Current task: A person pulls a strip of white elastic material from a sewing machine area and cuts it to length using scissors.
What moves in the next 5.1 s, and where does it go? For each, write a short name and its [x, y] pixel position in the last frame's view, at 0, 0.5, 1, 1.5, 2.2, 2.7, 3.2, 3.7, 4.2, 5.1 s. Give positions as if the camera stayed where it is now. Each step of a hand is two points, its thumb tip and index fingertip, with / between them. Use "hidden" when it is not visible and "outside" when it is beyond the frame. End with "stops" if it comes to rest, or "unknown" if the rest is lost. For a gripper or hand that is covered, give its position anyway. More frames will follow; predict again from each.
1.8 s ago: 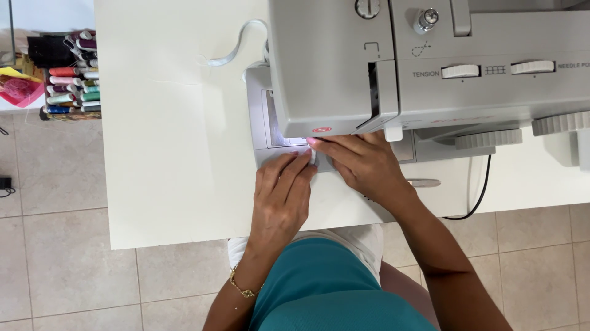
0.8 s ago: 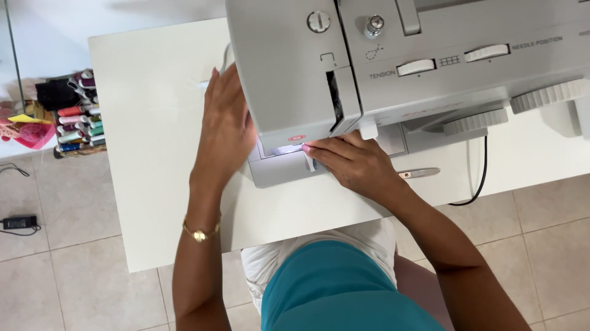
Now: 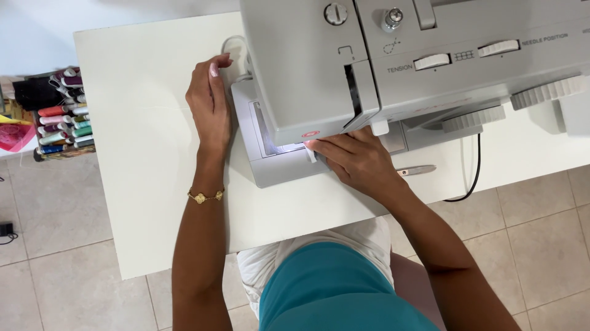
white elastic strip: [310, 154] [310, 150] [312, 152] [227, 42] hidden hidden [322, 150] [313, 152] [309, 154] [219, 82]
left hand: [210, 69]/[228, 60] [210, 67]/[228, 57] [212, 66]/[230, 57] [214, 65]/[231, 56] [320, 153]/[293, 153] [309, 142]/[311, 142] [309, 142]/[315, 143] [304, 160]/[308, 153] [278, 154]/[300, 145] [206, 153]/[193, 126]
right hand: [331, 143]/[310, 146] [334, 145]/[310, 142] [334, 145]/[325, 149] [334, 152]/[341, 163] [332, 156]/[350, 172] [331, 146]/[347, 165] [332, 146]/[337, 157] [335, 152]/[321, 154] [334, 154]/[319, 157] [342, 157]/[318, 160]

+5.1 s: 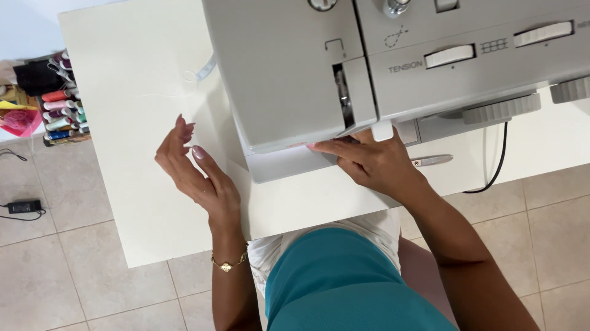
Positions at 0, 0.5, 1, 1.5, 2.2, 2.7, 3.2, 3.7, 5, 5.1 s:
left hand: [193, 150]/[179, 120] [195, 150]/[182, 119] [300, 157]/[292, 146] [295, 154]/[286, 148] [277, 156]/[269, 137] [241, 165]/[247, 112] stops
right hand: [345, 149]/[319, 152] [345, 146]/[317, 146] [344, 145]/[316, 147] [348, 141]/[324, 139] [340, 144]/[319, 144] [339, 142]/[321, 141] [341, 140]/[328, 143] [337, 141]/[337, 148] [341, 137]/[347, 154] [341, 138]/[348, 155]

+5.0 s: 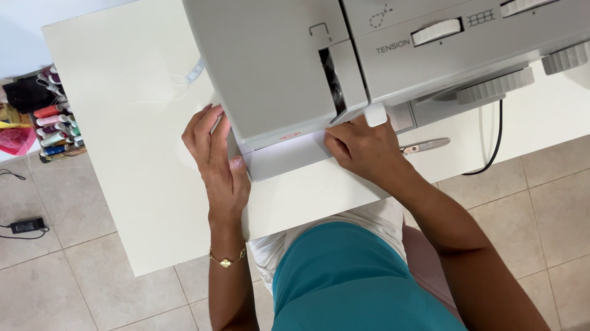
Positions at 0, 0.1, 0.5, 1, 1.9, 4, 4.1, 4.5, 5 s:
white elastic strip: [195, 72] [195, 71] [192, 76] [200, 83] [215, 98] [123, 143] [109, 151] [107, 143] outside
left hand: [236, 161]/[234, 111] [235, 161]/[233, 111] [236, 145]/[228, 102] [223, 75]/[208, 62] [219, 92]/[177, 61] outside outside outside outside
right hand: [335, 129]/[342, 146] [335, 130]/[343, 147] [333, 130]/[342, 146] [363, 68]/[355, 72] [333, 112]/[320, 115] unknown

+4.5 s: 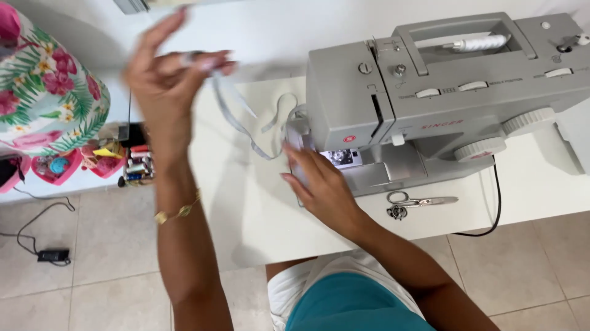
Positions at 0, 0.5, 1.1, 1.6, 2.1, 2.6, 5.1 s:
white elastic strip: [247, 135] [306, 86] [288, 171] [315, 264] [309, 277] [313, 258] [325, 232]
left hand: [217, 55]/[193, 23] [313, 87]/[310, 65] [272, 153]/[248, 129] [293, 253]/[287, 244] [264, 280]/[259, 272] [265, 260]/[261, 256] [242, 222]/[236, 216]
right hand: [286, 177]/[290, 143] [321, 160]/[320, 162] [332, 205]/[327, 186] [365, 272]/[356, 287] [409, 271]/[403, 285] [452, 254]/[445, 270] unknown

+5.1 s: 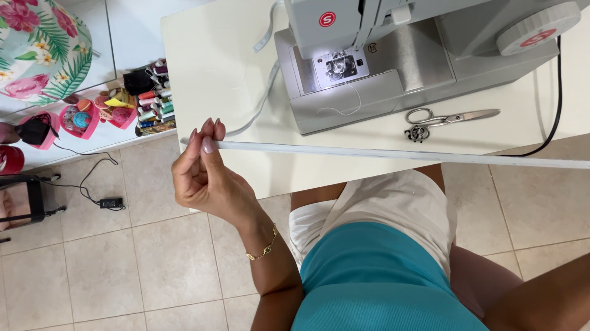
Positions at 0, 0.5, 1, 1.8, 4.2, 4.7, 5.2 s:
white elastic strip: [304, 150] [316, 149] [321, 167] [336, 161] [411, 161] [415, 175] [398, 171]
left hand: [205, 142]/[196, 136] [282, 143]/[273, 137] [307, 148]/[303, 142] [276, 143]/[272, 138] [206, 145]/[197, 139] [197, 148]/[188, 143] [242, 149]/[234, 144]

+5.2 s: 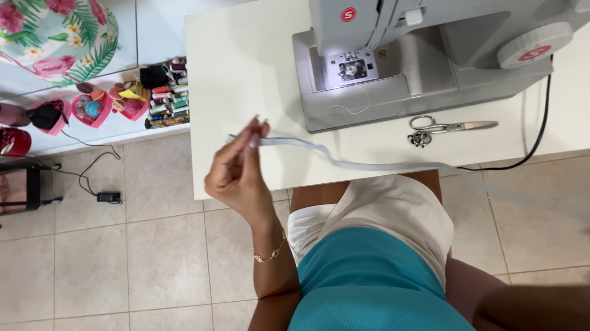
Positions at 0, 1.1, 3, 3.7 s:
white elastic strip: [406, 166] [338, 176] [300, 212] [295, 193]
metal scissors: [447, 127] [447, 127] hidden [430, 138]
left hand: [258, 136]/[252, 130] [267, 132]/[265, 126] [280, 136]/[268, 138] [254, 146]/[244, 155]

